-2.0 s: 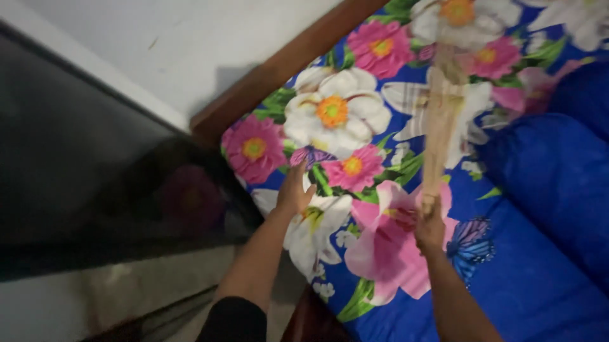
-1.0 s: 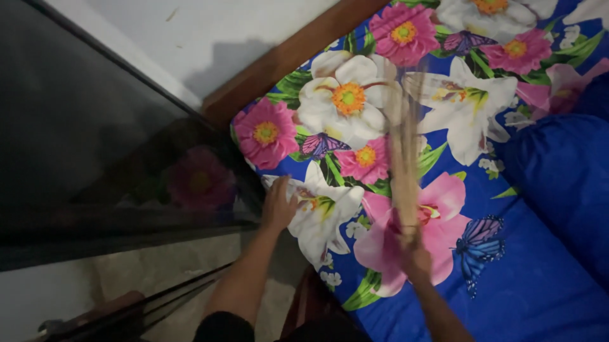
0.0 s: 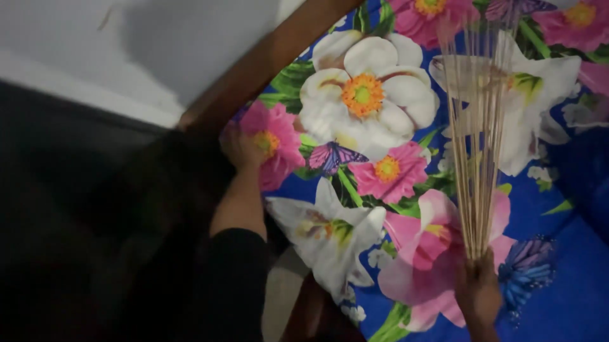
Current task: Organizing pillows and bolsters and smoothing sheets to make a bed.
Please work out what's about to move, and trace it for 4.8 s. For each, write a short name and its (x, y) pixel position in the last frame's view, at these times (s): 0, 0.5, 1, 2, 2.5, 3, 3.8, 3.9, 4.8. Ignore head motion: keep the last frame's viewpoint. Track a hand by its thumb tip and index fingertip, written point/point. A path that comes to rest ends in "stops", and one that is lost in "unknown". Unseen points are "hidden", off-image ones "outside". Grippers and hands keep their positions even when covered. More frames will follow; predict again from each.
stick broom: (475, 166) (455, 157) (455, 157) (455, 157) (455, 157) (455, 157) (455, 157) (443, 187) outside
blue floral bed sheet: (466, 190) (418, 165) (383, 141) (434, 211) (453, 250) (535, 334) outside stops
left hand: (256, 141)/(238, 126) (236, 139)/(236, 142) (239, 134)/(238, 137) (231, 174)/(228, 174) (224, 189)/(218, 186) (370, 306)/(361, 283) (451, 290)/(428, 279) (483, 297)/(456, 293) outside
right hand: (458, 264)/(487, 249) (314, 141)/(321, 115) (259, 138)/(256, 119) (339, 236)/(347, 241) (327, 246)/(328, 249) outside outside outside outside

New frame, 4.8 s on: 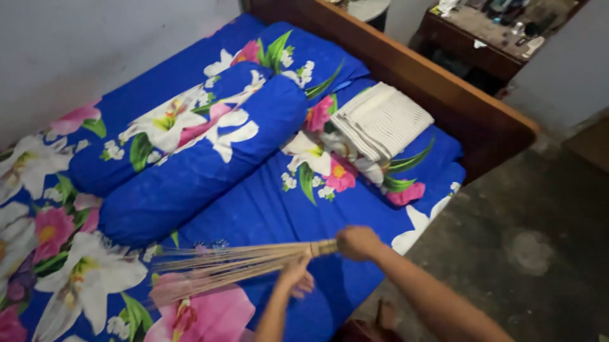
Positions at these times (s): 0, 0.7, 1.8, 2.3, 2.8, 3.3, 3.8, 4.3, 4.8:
stick broom: (255, 261) (268, 208) stops
left hand: (309, 253)/(311, 278) (396, 131)/(375, 119) (379, 97)/(359, 104) (390, 81)/(373, 95) (349, 4)/(339, 8) outside outside outside outside
right hand: (341, 252)/(340, 245) (439, 127)/(434, 106) (432, 45)/(414, 38) (422, 14)/(406, 7) outside outside outside outside outside

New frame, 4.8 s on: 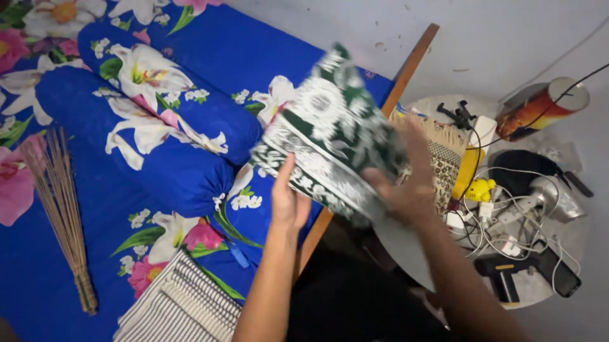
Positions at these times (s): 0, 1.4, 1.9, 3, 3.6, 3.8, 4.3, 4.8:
green patterned cloth: (328, 138) hidden hidden hidden hidden hidden hidden (408, 179)
blue bolster with white flower: (133, 138) (133, 138) (127, 155) (99, 166) (114, 168) (124, 168) (109, 137) (109, 137)
blue bolster with pink flowers: (167, 85) (167, 85) (165, 104) (177, 113) (169, 123) (181, 128) (176, 127) (176, 127)
blue floral pillow: (262, 195) (262, 195) (262, 195) (262, 195) (262, 195) (262, 195) (282, 160) (289, 158)
left hand: (293, 155)/(305, 141) (180, 166)/(136, 154) (203, 194)/(145, 205) (130, 213)/(98, 236) (151, 209)/(125, 228) (156, 213)/(129, 235) (222, 199)/(205, 200) (254, 183)/(224, 198)
right hand: (364, 178)/(389, 131) (170, 155)/(157, 121) (231, 154)/(210, 132) (202, 117)/(223, 121) (174, 132)/(174, 124) (189, 135)/(193, 119) (296, 116)/(307, 115) (291, 113)/(300, 88)

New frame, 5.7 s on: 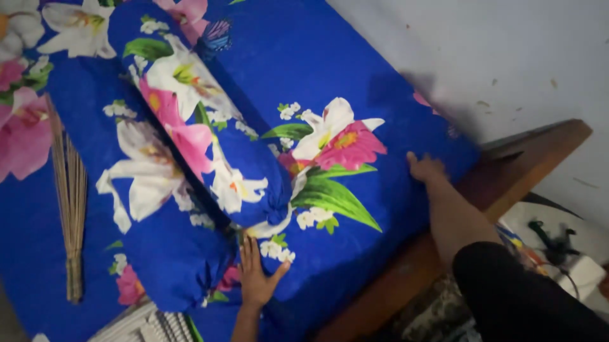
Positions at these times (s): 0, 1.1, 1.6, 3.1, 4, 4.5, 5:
striped folded cloth: (143, 329) outside outside outside outside outside outside
blue floral pillow: (338, 204) (297, 328) stops
left hand: (289, 266)/(250, 237) outside outside outside outside outside outside
right hand: (409, 153)/(426, 152) outside outside outside outside outside outside

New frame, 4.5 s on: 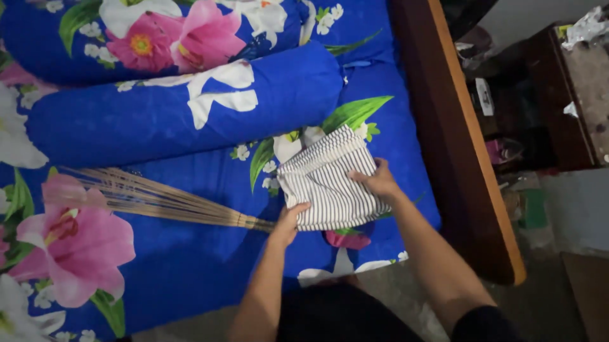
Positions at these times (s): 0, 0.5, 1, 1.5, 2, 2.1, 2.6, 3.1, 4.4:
striped folded cloth: (330, 181) (384, 24) (372, 34) (359, 55) stops
blue bolster with white flower: (190, 109) (190, 109) (208, 99) (178, 123) (181, 77) (180, 63) (180, 92) (146, 68) (168, 110)
left hand: (308, 205)/(309, 197) (344, 80)/(340, 67) (348, 86)/(327, 53) (305, 143)/(301, 128) (314, 107)/(313, 70) (298, 115)/(293, 79) (119, 188)/(87, 183) (94, 117)/(60, 98) (152, 250)/(143, 250)
right hand: (354, 174)/(373, 161) (428, 25)/(437, 11) (351, 78)/(358, 52) (339, 111)/(347, 87) (333, 153)/(340, 128) (321, 148)/(333, 119) (285, 84)/(306, 72) (281, 108)/(293, 69) (237, 222)/(241, 205)

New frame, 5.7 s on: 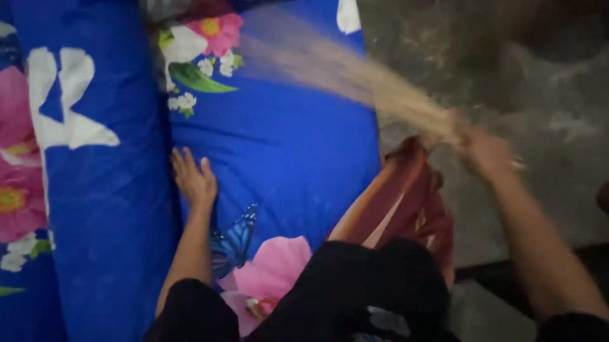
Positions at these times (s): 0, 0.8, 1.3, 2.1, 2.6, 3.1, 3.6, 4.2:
stick broom: (376, 85) (279, 129) (309, 142) (236, 85) (201, 76) (388, 70) (280, 91) (230, 87)
left hand: (203, 161)/(184, 151) (225, 146)/(196, 124) (186, 139)/(142, 107) (167, 156)/(128, 128) (244, 147)/(219, 117) (250, 158)/(226, 123) (254, 153)/(228, 119) (251, 154)/(228, 124)
right hand: (445, 148)/(459, 125) (355, 183)/(359, 159) (404, 217)/(414, 207) (277, 157)/(283, 136) (245, 141)/(248, 112) (359, 131)/(375, 112) (324, 160)/(324, 135) (294, 161)/(294, 132)

